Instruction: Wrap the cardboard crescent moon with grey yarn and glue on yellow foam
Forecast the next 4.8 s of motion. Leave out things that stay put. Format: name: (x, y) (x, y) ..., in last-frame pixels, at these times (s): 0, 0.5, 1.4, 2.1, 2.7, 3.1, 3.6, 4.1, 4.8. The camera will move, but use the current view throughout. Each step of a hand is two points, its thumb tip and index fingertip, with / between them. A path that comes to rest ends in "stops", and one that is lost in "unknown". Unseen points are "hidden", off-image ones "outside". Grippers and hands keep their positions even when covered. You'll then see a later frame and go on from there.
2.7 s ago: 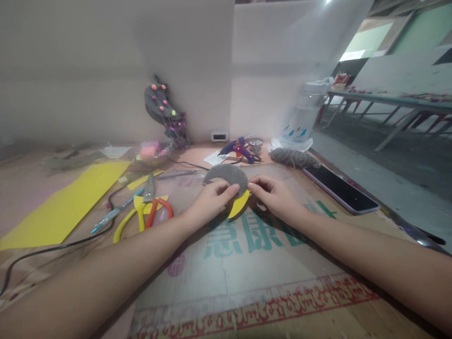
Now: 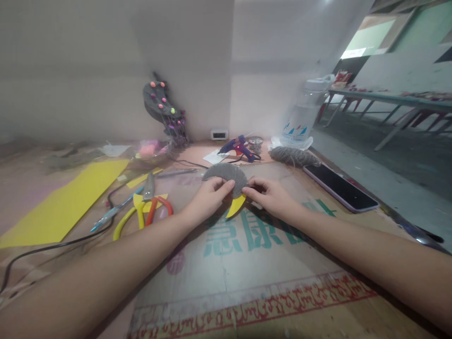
yellow crescent moon wrapped in grey yarn: (235, 176) (235, 176) (232, 172) (218, 174) (220, 171) (228, 179) (237, 186) (240, 188) (237, 186)
small pink thread snips: hidden hidden hidden hidden hidden hidden (202, 184) (227, 184) (263, 185)
left hand: (236, 180)/(230, 196) (234, 179)/(229, 194) (231, 175)/(225, 191) (234, 177)/(235, 177) (234, 175)/(229, 180) (238, 176)/(233, 187) (245, 187)/(242, 194) stops
right hand: (242, 189)/(247, 197) (246, 182)/(244, 185) (243, 186)/(240, 186) (249, 194)/(242, 186) (253, 174)/(253, 166) (264, 170)/(261, 166) unknown

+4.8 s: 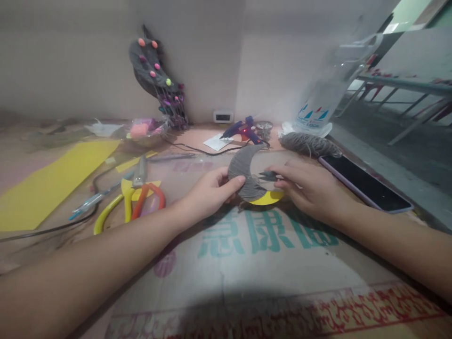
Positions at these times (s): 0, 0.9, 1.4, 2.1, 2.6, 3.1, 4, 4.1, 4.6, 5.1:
small pink thread snips: (274, 176) (268, 181) stops

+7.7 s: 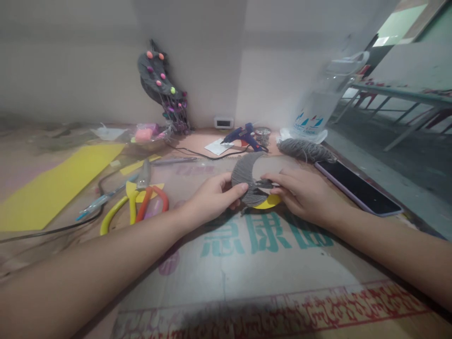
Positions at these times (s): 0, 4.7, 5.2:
yellow crescent moon wrapped in grey yarn: (244, 180) (244, 196) (244, 196)
small pink thread snips: (269, 185) (275, 174) (275, 174)

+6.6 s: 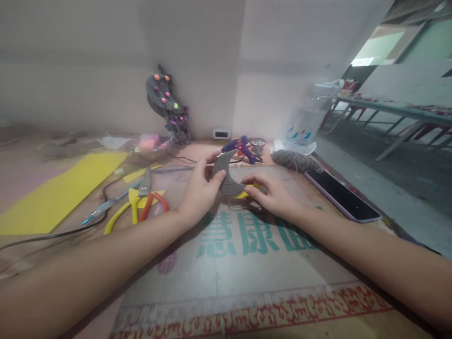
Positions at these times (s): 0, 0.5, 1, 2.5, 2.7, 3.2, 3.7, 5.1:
small pink thread snips: hidden hidden hidden (272, 161) (253, 188) (255, 184) (250, 185) (256, 183)
left hand: (225, 172)/(221, 153) (238, 173)/(235, 181) (234, 180)/(235, 186) (236, 182)/(239, 184) (235, 183)/(238, 184) stops
right hand: (245, 188)/(242, 186) (249, 175)/(255, 186) (252, 175)/(252, 183) (273, 162)/(266, 160) (255, 191)/(242, 181) (254, 187)/(247, 179) stops

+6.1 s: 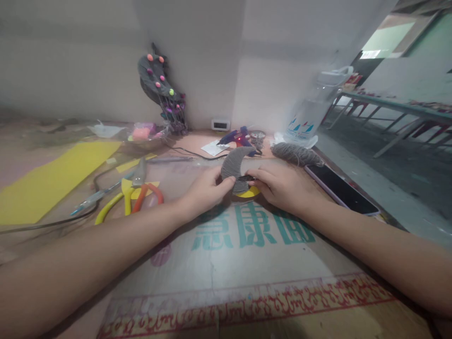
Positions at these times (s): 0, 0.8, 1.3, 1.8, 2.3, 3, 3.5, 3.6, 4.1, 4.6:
small pink thread snips: (251, 178) (260, 179) (262, 186) (261, 185) (261, 184) (260, 186) (271, 172) (273, 170) (264, 184) (261, 183)
right hand: (254, 179)/(247, 176) (252, 184)/(253, 178) (252, 185)/(248, 187) (251, 184)/(247, 187) (250, 185)/(246, 184) (244, 189)/(245, 184) (259, 167)/(258, 174) (259, 165)/(261, 176) (252, 180)/(250, 185) (247, 180)/(246, 180)

